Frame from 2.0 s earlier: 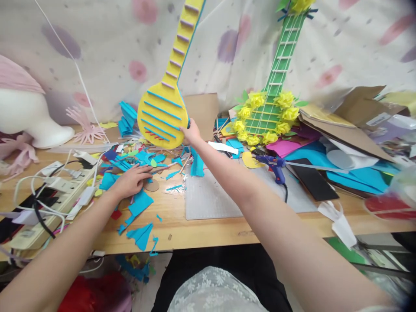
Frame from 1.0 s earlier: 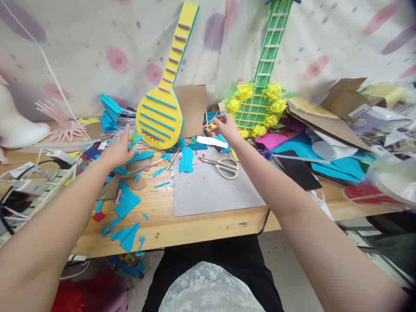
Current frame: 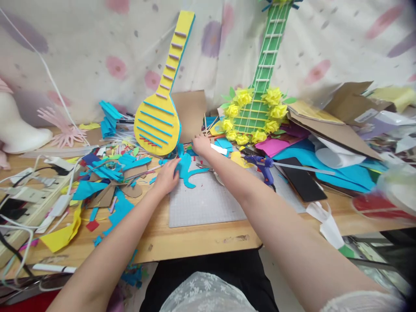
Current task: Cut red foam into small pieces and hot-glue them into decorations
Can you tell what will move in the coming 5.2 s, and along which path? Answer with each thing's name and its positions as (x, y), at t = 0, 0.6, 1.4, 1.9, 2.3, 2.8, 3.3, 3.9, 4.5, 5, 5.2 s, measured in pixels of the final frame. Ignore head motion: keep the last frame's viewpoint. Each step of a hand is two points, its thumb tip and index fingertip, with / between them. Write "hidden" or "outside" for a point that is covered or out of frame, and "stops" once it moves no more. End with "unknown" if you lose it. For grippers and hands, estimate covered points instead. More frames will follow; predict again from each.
blue foam scrap: (184, 165) (184, 165) (177, 162) (152, 171) (146, 174) (137, 178) stops
curved blue foam offcut: (192, 176) (192, 176) (192, 176) (192, 176) (193, 180) (202, 179) stops
brown foam strip: hidden hidden (207, 151) (207, 151) (207, 151) (207, 151) (205, 147) (200, 148) (202, 150) (175, 151) (163, 152)
left hand: (177, 170)/(182, 158) (155, 170)/(159, 160) (178, 166)/(174, 158) (157, 169)/(158, 167) unknown
right hand: (193, 143)/(193, 143) (197, 143)/(196, 139) (216, 147)/(216, 150) (208, 159)/(202, 154) (196, 174)/(193, 170) (210, 178)/(206, 173) (206, 153)/(209, 144) (203, 154)/(201, 143) (209, 151)/(204, 146) (211, 151)/(206, 147) (210, 147)/(206, 145)

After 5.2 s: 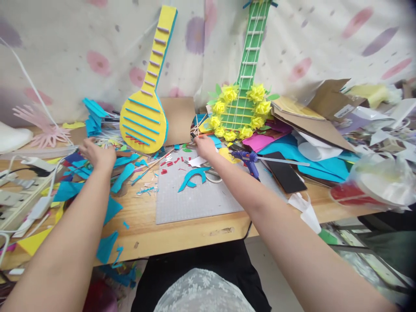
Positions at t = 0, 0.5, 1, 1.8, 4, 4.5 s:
green guitar with yellow flowers: (244, 88) (244, 88) (244, 88) (244, 88) (216, 77) (215, 79)
stack of cardboard sheets: (308, 121) (308, 121) (308, 121) (308, 121) (298, 101) hidden
brown foam strip: (150, 151) (117, 153) stops
white paper strip: (197, 161) (196, 161) (195, 161) (204, 156) stops
right hand: (198, 144)/(194, 142) (190, 161)/(188, 157) (196, 158)/(194, 159) (238, 147)/(236, 148) (271, 120)/(278, 100) unknown

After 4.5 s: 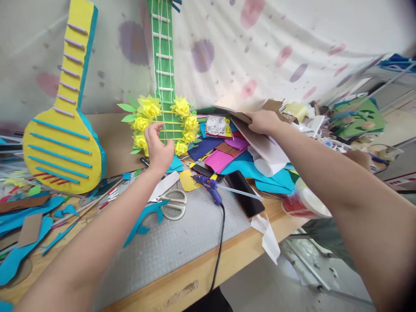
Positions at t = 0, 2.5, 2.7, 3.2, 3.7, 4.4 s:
red foam sheet: hidden (239, 136) (203, 139) (132, 188) (108, 192) (103, 208)
white-handled scissors: (168, 203) (168, 203) (168, 203) (168, 203) (168, 203) (182, 189)
left hand: (169, 142)/(165, 124) (206, 116)/(206, 122) (173, 143)/(171, 142) (109, 205)/(106, 199) (89, 216)/(84, 211) (69, 228)/(52, 235)

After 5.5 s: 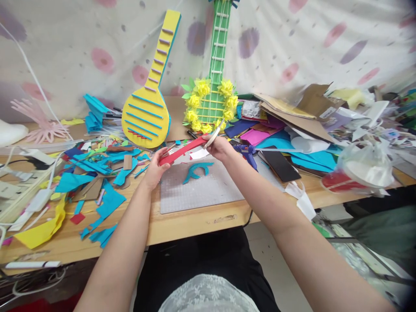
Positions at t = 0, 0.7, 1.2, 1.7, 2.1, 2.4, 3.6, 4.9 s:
red foam sheet: (183, 150) (175, 130) (175, 146) (165, 162) (166, 166) (175, 160) (196, 155) (198, 160)
white-handled scissors: (213, 138) (202, 118) (195, 133) (196, 137) (188, 143) (182, 135) (198, 134) (204, 126)
left hand: (170, 162)/(166, 148) (172, 151)/(173, 147) (168, 156)/(168, 153) (163, 153)/(156, 153) (163, 159)/(156, 155) (166, 148)/(169, 149) (188, 145)/(194, 149) (179, 144)/(168, 135)
right hand: (203, 138)/(205, 137) (186, 115)/(190, 120) (179, 146)/(189, 140) (181, 141)/(185, 145) (174, 155)/(182, 151) (173, 153)/(179, 145) (189, 147)/(194, 142) (202, 145)/(205, 135)

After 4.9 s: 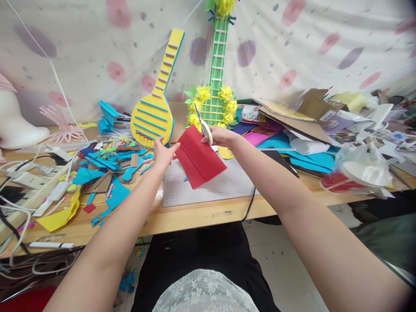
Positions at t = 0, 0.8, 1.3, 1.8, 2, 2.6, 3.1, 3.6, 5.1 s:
red foam sheet: (198, 158) (194, 153) (185, 156) (164, 141) (155, 142) (162, 148) (165, 152) (164, 153) (167, 145)
white-handled scissors: (204, 127) (210, 134) (189, 129) (210, 137) (206, 161) (204, 160) (205, 161) (204, 160) (197, 163)
left hand: (181, 143)/(171, 135) (180, 144)/(182, 137) (181, 144)/(183, 141) (162, 143)/(165, 140) (157, 143)/(163, 139) (164, 147)/(170, 143) (166, 150)/(173, 145) (165, 151)/(172, 147) (171, 147)/(171, 140)
right hand: (202, 143)/(204, 135) (213, 152)/(212, 144) (204, 145)/(197, 137) (202, 136)/(205, 145) (202, 162)/(206, 172) (198, 160)/(202, 173) (198, 162)/(205, 173) (199, 165)/(208, 170) (195, 159)/(196, 177)

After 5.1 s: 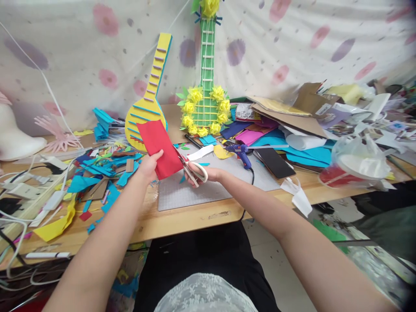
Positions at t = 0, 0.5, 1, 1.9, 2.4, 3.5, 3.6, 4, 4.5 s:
red foam sheet: (160, 149) (164, 135) (163, 138) (160, 144) (158, 145) (139, 145) (138, 142) (143, 144) (151, 145)
white-handled scissors: (190, 166) (181, 159) (180, 156) (176, 158) (175, 161) (206, 167) (208, 160) (199, 150) (196, 151)
left hand: (164, 151)/(164, 144) (164, 138)/(167, 137) unknown
right hand: (187, 162)/(190, 180) (181, 150)/(171, 167) (179, 147)/(170, 163) (172, 153)/(170, 168) (172, 152)/(165, 169) (199, 173)/(205, 173) (202, 168)/(205, 159) (197, 160)/(193, 144) (201, 160)/(195, 148)

